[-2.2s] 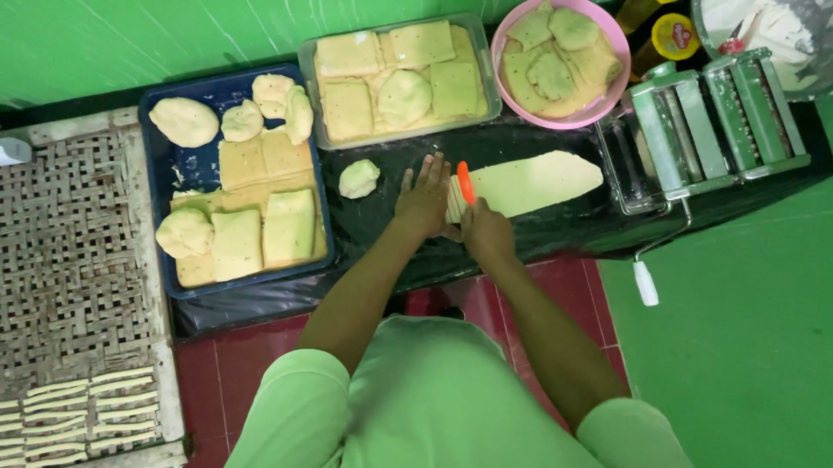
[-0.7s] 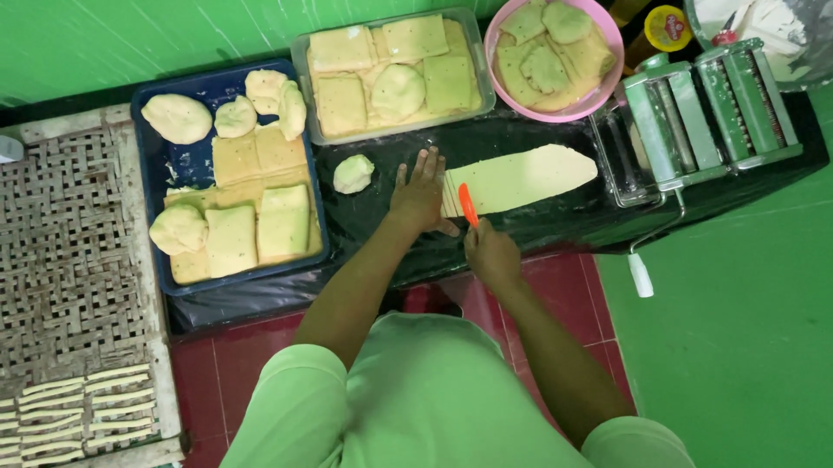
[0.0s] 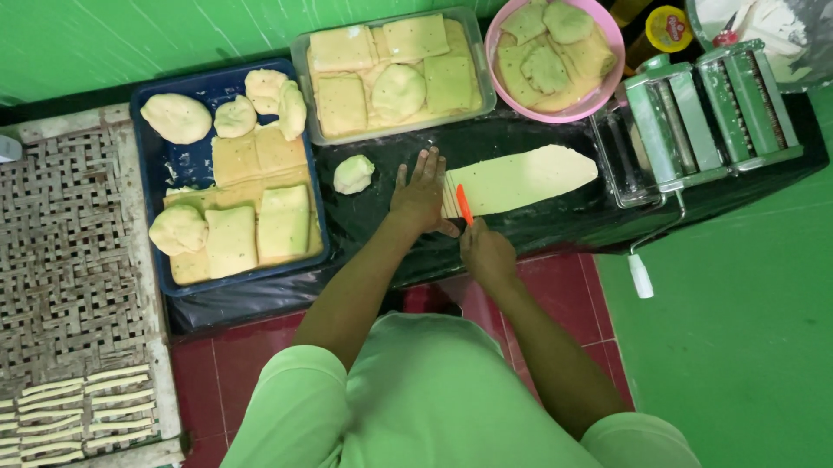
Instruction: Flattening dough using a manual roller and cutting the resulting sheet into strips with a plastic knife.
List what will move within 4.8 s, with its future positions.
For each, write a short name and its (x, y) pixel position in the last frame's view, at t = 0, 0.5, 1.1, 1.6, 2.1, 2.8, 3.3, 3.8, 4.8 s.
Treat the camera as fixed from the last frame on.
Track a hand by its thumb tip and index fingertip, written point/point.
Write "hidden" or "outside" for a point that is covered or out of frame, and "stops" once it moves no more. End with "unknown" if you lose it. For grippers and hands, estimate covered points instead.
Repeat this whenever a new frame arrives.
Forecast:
orange plastic knife: (467, 214) (468, 216) (466, 211) (470, 197) (465, 187) (465, 190) (470, 208) (471, 207) (479, 211)
right hand: (467, 232)/(473, 243) (467, 234)/(474, 244) (462, 231)/(471, 238) (468, 215)/(476, 223) (465, 205)/(473, 208) (463, 208)/(471, 212) (466, 225)/(474, 232) (470, 224)/(476, 233) (479, 229)/(484, 237)

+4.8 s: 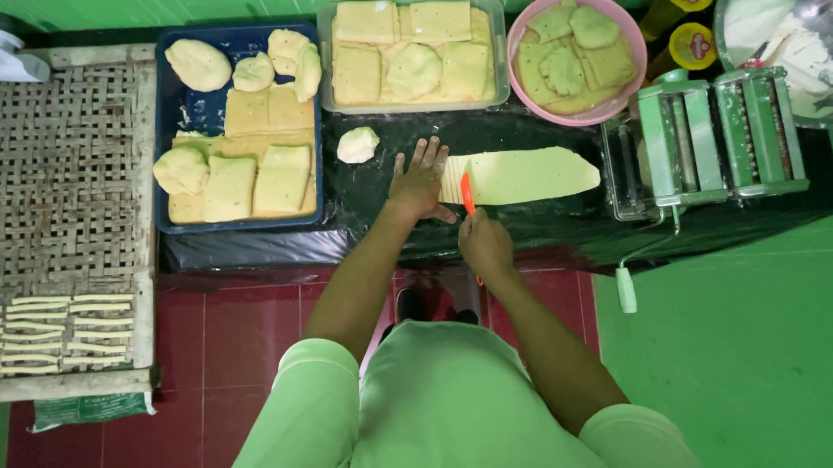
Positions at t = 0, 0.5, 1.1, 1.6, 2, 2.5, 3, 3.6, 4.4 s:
orange plastic knife: (469, 204) (470, 205) (466, 174) (476, 212) (472, 172) (468, 172) (470, 172) (474, 189) (477, 198)
right hand: (466, 222)/(471, 231) (466, 223)/(473, 233) (459, 192)/(470, 195) (475, 230)/(482, 240) (468, 190)/(477, 196) (465, 188)/(473, 196) (467, 187)/(472, 195) (469, 206)/(478, 211) (476, 214)/(481, 224)

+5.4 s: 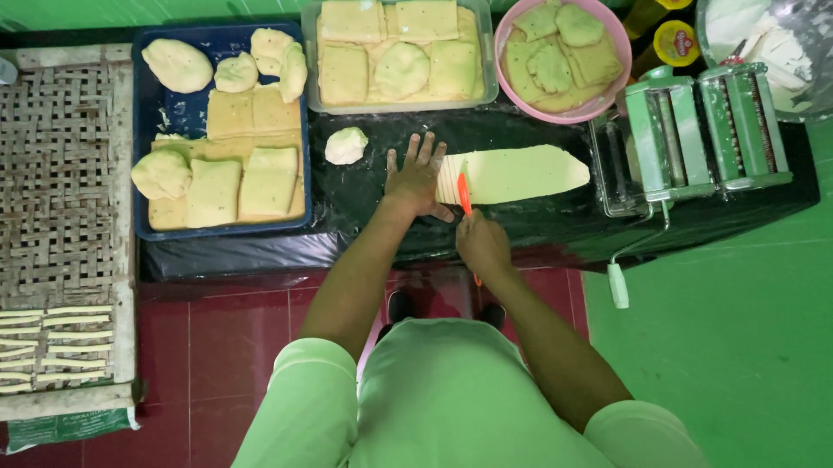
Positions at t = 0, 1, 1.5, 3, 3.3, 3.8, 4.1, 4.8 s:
orange plastic knife: (466, 204) (460, 176) (471, 186) (466, 192) (465, 190) (464, 191) (472, 204) (468, 203)
right hand: (464, 222)/(469, 234) (455, 193)/(465, 198) (468, 201)/(475, 213) (464, 209)/(469, 222) (461, 208)/(467, 220) (459, 210)/(467, 218) (469, 222)/(473, 235) (467, 221)/(472, 235)

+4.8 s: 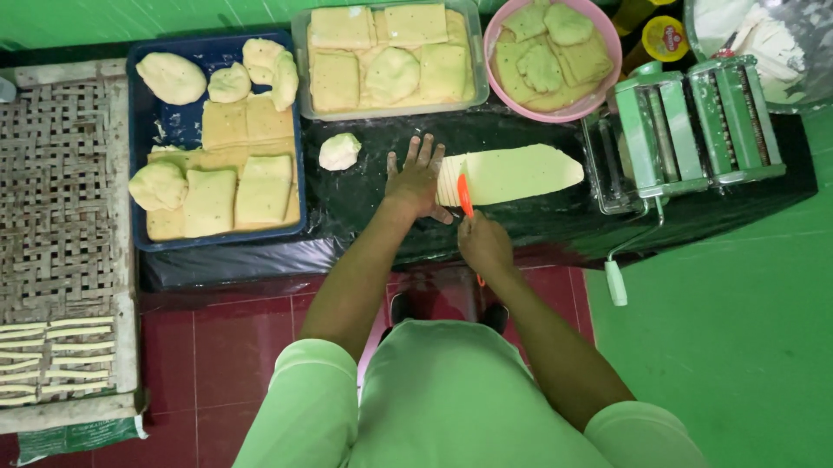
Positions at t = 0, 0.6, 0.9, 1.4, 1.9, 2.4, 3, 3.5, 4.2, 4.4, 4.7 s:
orange plastic knife: (466, 204) (464, 199) (459, 180) (468, 216) (463, 174) (461, 174) (467, 177) (468, 192) (471, 202) stops
right hand: (465, 222)/(470, 235) (461, 217)/(469, 227) (456, 193)/(464, 201) (467, 233)/(473, 246) (460, 190)/(468, 197) (457, 189)/(465, 200) (463, 192)/(469, 202) (466, 210)/(471, 221) (472, 217)/(475, 231) stops

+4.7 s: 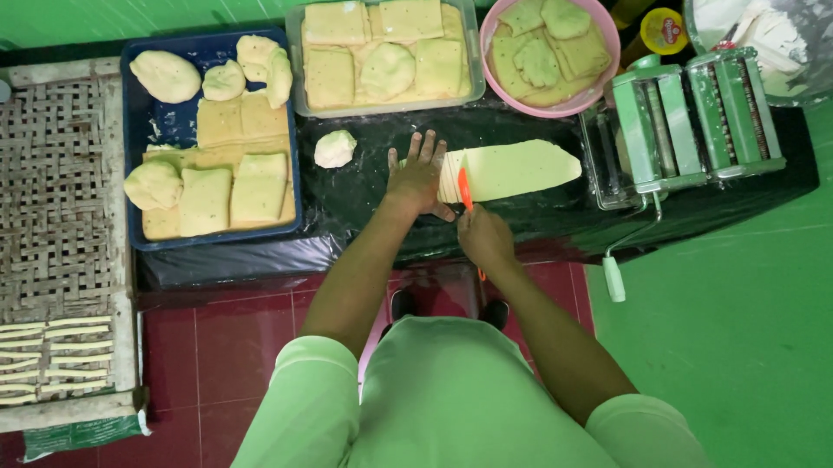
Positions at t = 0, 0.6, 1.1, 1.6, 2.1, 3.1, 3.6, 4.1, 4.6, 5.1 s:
orange plastic knife: (466, 199) (468, 205) (459, 174) (467, 208) (465, 171) (473, 178) (469, 187) (477, 190) (474, 201) (473, 208)
right hand: (465, 216)/(471, 229) (468, 222)/(474, 236) (454, 189)/(464, 199) (469, 226)/(474, 235) (463, 186)/(470, 195) (468, 194)/(473, 205) (467, 201)/(471, 212) (474, 207)/(477, 222) (473, 217)/(478, 234) (474, 223)/(478, 240)

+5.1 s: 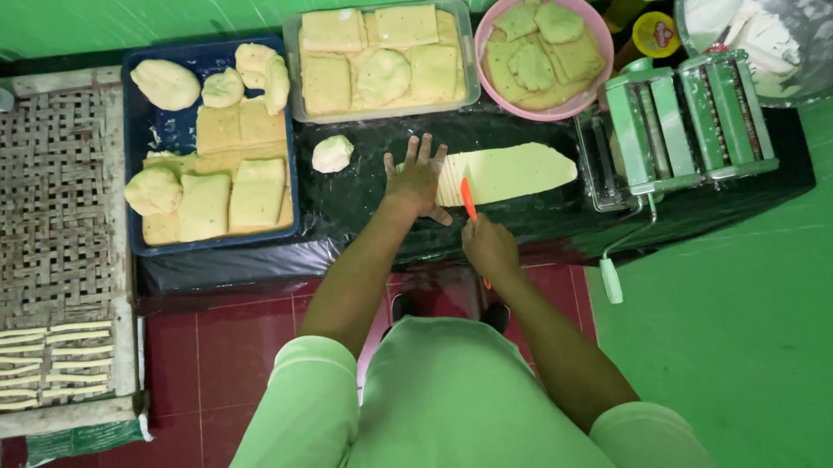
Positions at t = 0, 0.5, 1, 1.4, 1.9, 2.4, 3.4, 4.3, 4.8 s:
orange plastic knife: (470, 209) (465, 189) (466, 191) (476, 196) (464, 172) (462, 171) (468, 183) (472, 199) (472, 197)
right hand: (471, 224)/(476, 241) (459, 204)/(468, 213) (459, 208)/(469, 215) (471, 214)/(477, 226) (462, 185)/(469, 194) (459, 187)/(465, 197) (464, 199)/(471, 210) (471, 215)/(475, 226) (469, 213)/(473, 226)

